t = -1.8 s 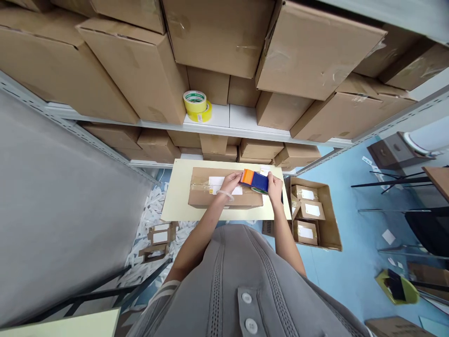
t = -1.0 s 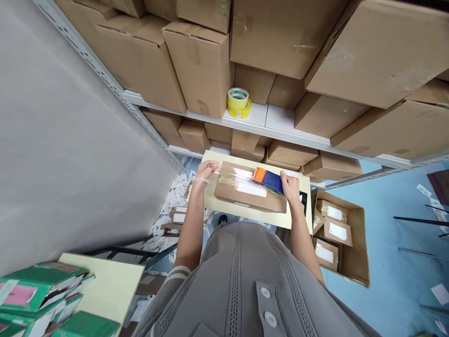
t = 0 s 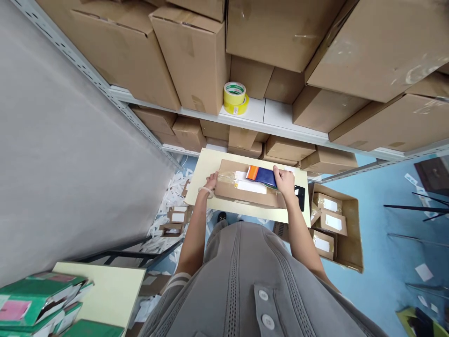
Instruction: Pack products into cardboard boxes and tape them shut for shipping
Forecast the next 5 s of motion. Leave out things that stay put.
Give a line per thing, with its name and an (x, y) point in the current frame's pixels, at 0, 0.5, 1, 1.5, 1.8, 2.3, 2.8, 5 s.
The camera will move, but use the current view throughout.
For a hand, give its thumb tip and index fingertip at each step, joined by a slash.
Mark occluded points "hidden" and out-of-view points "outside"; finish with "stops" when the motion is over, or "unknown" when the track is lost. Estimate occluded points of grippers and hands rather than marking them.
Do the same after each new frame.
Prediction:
blue and orange tape dispenser: (262, 176) (261, 178) (287, 177) (307, 184) (321, 194) (321, 191) (312, 192) (313, 171)
left hand: (217, 172)/(217, 174) (234, 170)/(230, 158) (233, 167)/(231, 156) unknown
right hand: (275, 166)/(279, 181) (274, 168)/(279, 183) (301, 166)/(308, 181) (318, 172)/(329, 185) (331, 181)/(340, 196) (335, 182)/(343, 196) (323, 182)/(327, 194) (321, 162)/(305, 173)

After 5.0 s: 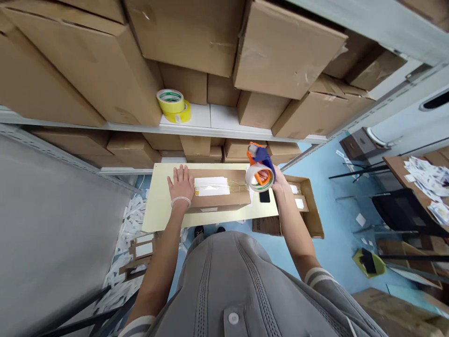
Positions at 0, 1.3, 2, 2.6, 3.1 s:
blue and orange tape dispenser: (260, 167) (213, 116) stops
taped cardboard box: (213, 189) (213, 189) (212, 194) (201, 194) (193, 187)
left hand: (191, 177)/(185, 167) (189, 178)/(184, 167) (184, 180)/(164, 175) (162, 183)/(167, 187) (133, 196)/(151, 191)
right hand: (264, 157)/(255, 170) (239, 168)/(244, 164) (246, 178)/(242, 179) (242, 177)/(234, 177) (239, 179)/(231, 177)

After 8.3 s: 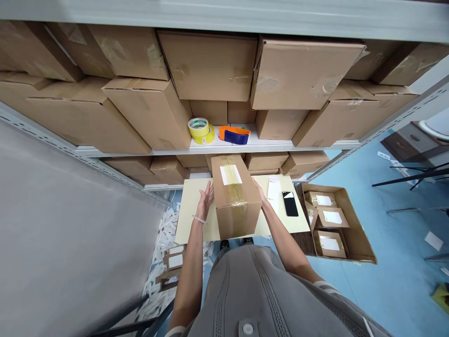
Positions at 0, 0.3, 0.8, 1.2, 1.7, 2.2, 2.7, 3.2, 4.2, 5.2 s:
taped cardboard box: (235, 195) (230, 200) stops
white shipping label: (274, 200) (274, 200) (274, 200) (274, 200) (274, 202) (274, 202) (273, 203) (273, 188) (229, 198) (218, 199)
left hand: (200, 188)/(212, 182) (196, 197)/(207, 193) (240, 197)/(233, 184) (279, 214)/(277, 210) (271, 203)/(268, 203) (271, 203)/(270, 203) (267, 200)/(269, 204) (263, 180)/(264, 189) (234, 198)/(235, 195) (199, 206)/(202, 207)
right hand: (252, 179)/(244, 178) (248, 194)/(243, 192) (263, 207)/(260, 207) (284, 201)/(285, 203) (269, 195)/(272, 194) (268, 195)/(271, 193) (269, 189)/(273, 192) (290, 196)/(289, 200) (236, 194)/(236, 197) (240, 197)/(239, 199)

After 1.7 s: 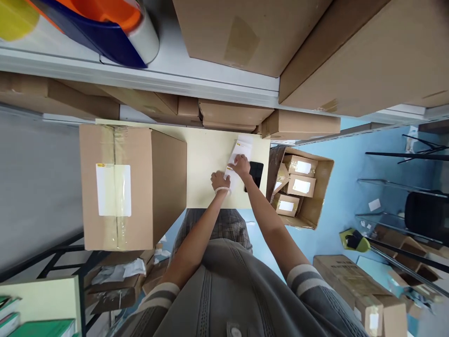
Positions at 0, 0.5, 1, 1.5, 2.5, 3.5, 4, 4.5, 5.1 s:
white shipping label: (231, 178) (231, 178) (220, 188) (169, 221) outside outside outside outside outside
left hand: (228, 177)/(224, 175) (228, 177)/(228, 174) (216, 180)/(218, 184) (140, 206)/(165, 207) outside outside outside outside outside
right hand: (230, 165)/(234, 163) (229, 164)/(234, 162) (228, 161)/(233, 164) (206, 239)/(209, 233) outside outside/(9, 286) outside outside outside

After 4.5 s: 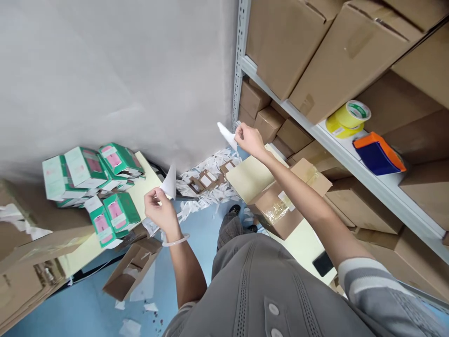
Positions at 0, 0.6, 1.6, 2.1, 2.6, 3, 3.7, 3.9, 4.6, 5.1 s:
white shipping label: (169, 183) (155, 196) (277, 166) (304, 190) (294, 193) stops
label backing paper: (227, 136) (206, 149) hidden hidden hidden hidden hidden hidden hidden hidden
left hand: (159, 191)/(161, 191) (143, 205)/(146, 205) (269, 184)/(265, 182) (303, 212)/(301, 213) (298, 212)/(292, 214) (296, 210)/(290, 212) (293, 216)/(294, 214) stops
right hand: (239, 137)/(236, 136) (217, 141)/(213, 139) (293, 148)/(287, 162) (319, 179)/(319, 180) (303, 182)/(304, 182) (300, 181)/(301, 182) (300, 182)/(300, 182) (299, 183)/(299, 180) (298, 179)/(300, 177) (305, 179)/(305, 179)

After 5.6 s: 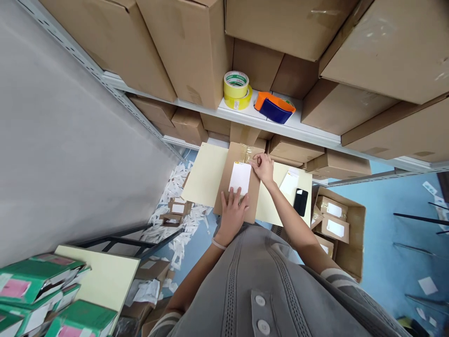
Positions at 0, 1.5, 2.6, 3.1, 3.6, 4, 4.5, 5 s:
taped cardboard box: (240, 182) (243, 186) (294, 222) (350, 241) (364, 226) stops
white shipping label: (240, 178) (242, 181) (306, 222) (360, 240) (378, 219) stops
left hand: (247, 207)/(249, 196) (223, 179)/(223, 171) (330, 233)/(313, 209) (396, 248)/(380, 230) unknown
right hand: (252, 161)/(254, 161) (256, 186)/(259, 181) (358, 252)/(357, 241) (423, 273)/(424, 270) (393, 279)/(384, 278) (384, 251)/(375, 243) (365, 236)/(354, 221) (334, 263)/(327, 243)

